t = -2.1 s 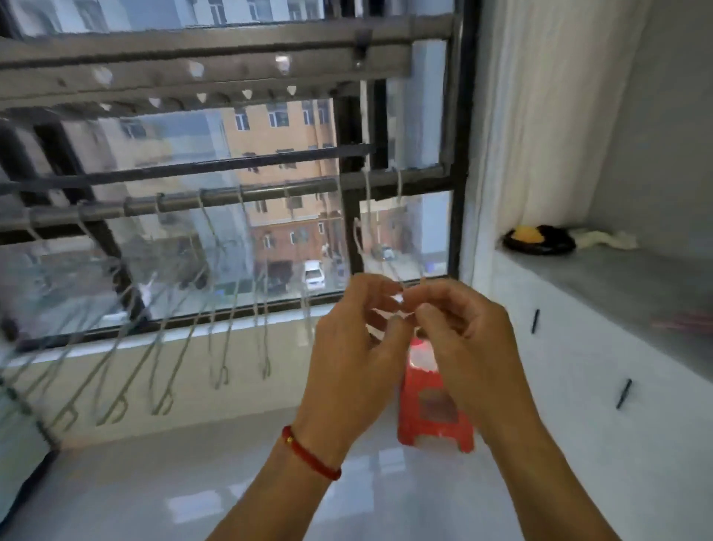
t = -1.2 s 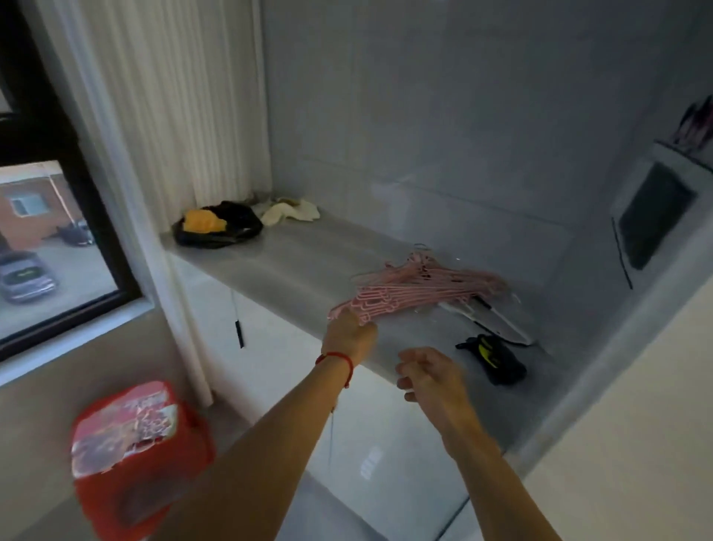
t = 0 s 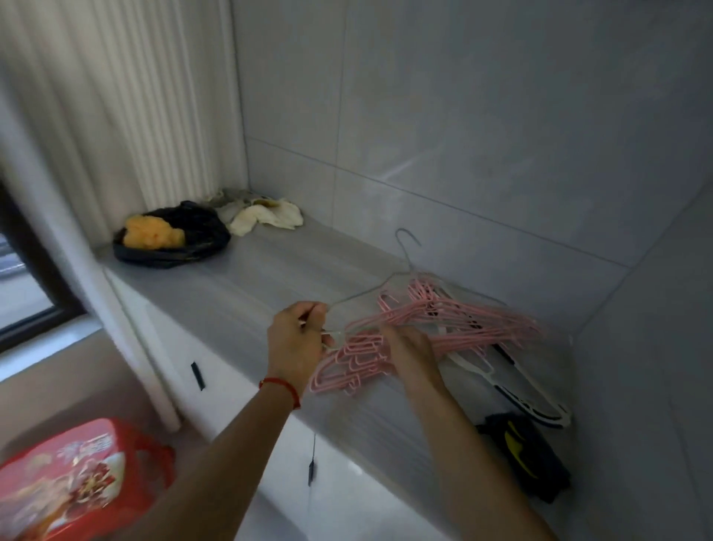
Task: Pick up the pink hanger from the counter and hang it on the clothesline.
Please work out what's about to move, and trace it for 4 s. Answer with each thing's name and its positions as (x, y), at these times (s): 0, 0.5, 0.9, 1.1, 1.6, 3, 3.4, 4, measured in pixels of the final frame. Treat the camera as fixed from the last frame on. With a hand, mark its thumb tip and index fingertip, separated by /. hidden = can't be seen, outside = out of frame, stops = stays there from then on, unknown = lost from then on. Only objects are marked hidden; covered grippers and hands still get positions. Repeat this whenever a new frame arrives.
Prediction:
green wire hanger: (407, 303) (219, 476) outside hidden hidden hidden hidden hidden
left hand: (321, 308)/(328, 312) outside unknown
right hand: (378, 327)/(372, 342) (171, 513)/(202, 497) unknown

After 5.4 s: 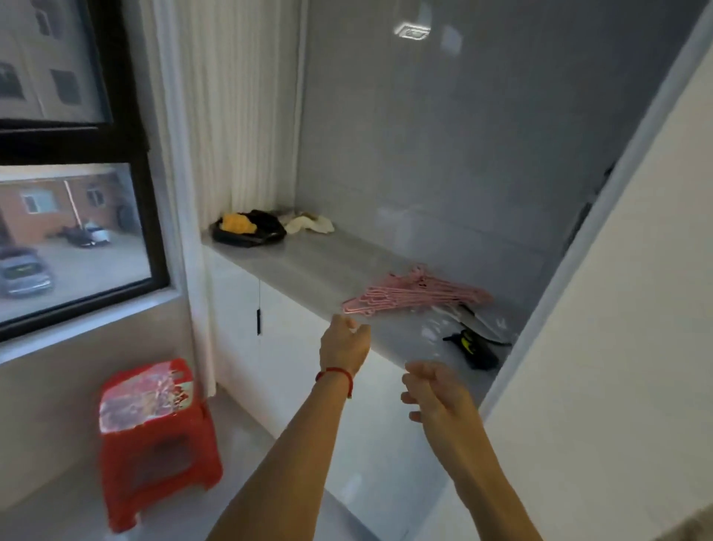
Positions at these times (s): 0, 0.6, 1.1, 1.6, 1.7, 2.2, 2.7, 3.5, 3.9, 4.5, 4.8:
pink hanger: hidden hidden (417, 277) (394, 246) (373, 249) (269, 328) outside hidden hidden hidden hidden
left hand: (365, 327)/(358, 327) (372, 292)/(366, 296) (367, 284)/(368, 287) (359, 268)/(361, 267) (356, 272)/(352, 268) (263, 355)/(277, 364) outside unknown
right hand: (413, 373)/(407, 365) (397, 291)/(392, 298) (405, 284)/(410, 297) (393, 266)/(386, 273) (376, 266)/(370, 269) (278, 353)/(277, 376) outside unknown

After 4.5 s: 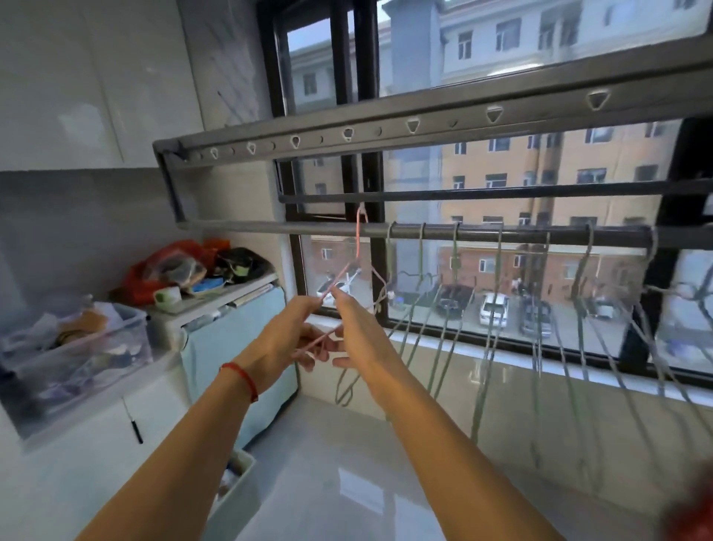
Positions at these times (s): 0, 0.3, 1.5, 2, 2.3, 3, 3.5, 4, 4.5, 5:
pink hanger: (351, 288) (364, 300) hidden hidden hidden hidden hidden hidden hidden (359, 306)
left hand: (319, 299)/(332, 314) (319, 316)/(336, 324) unknown
right hand: (339, 289)/(322, 298) (334, 305)/(313, 317) unknown

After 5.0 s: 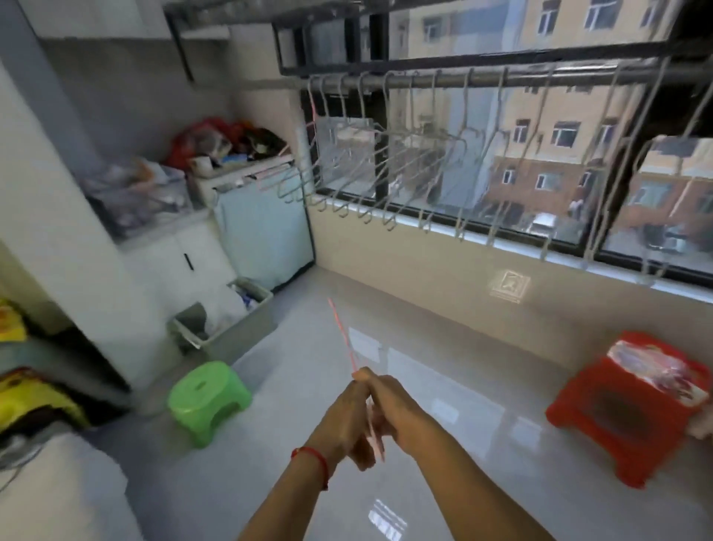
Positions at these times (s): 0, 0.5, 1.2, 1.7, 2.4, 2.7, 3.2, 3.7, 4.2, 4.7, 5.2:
pink hanger: (355, 374) (211, 264) (256, 132) (281, 129) (288, 137) stops
left hand: (359, 381)/(380, 415) (217, 268)/(233, 275) (229, 136)/(239, 142) (255, 125)/(266, 133) (251, 125)/(253, 118) (304, 140)/(303, 125) outside outside outside outside outside
right hand: (355, 374)/(355, 395) (211, 267)/(209, 282) (224, 130)/(243, 137) (245, 119)/(250, 128) (264, 135)/(261, 130) (317, 146)/(310, 131) outside outside outside outside outside

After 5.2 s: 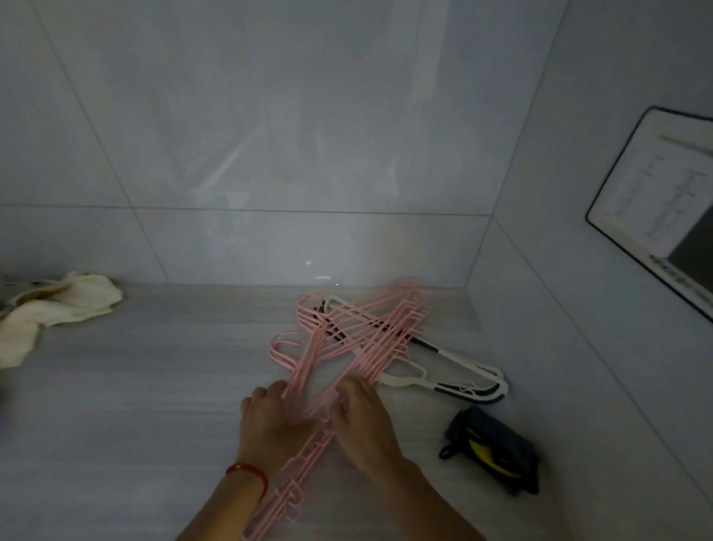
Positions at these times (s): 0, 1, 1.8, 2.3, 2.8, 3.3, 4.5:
pink hanger: (351, 363) (418, 382) hidden hidden hidden hidden hidden
left hand: (320, 423)/(294, 394) (354, 445)/(338, 426) unknown
right hand: (336, 407)/(335, 398) (421, 448)/(406, 423) unknown

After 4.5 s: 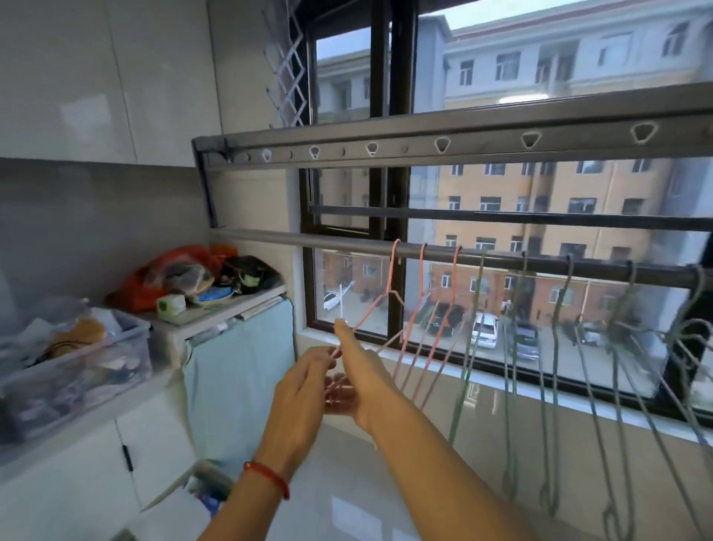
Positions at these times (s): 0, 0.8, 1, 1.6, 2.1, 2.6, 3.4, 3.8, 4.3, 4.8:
pink hanger: (379, 326) (435, 346) hidden hidden hidden hidden hidden hidden hidden hidden
left hand: (320, 352)/(345, 355) (580, 396)/(585, 374) outside unknown
right hand: (335, 322)/(319, 361) (608, 400)/(584, 365) outside unknown

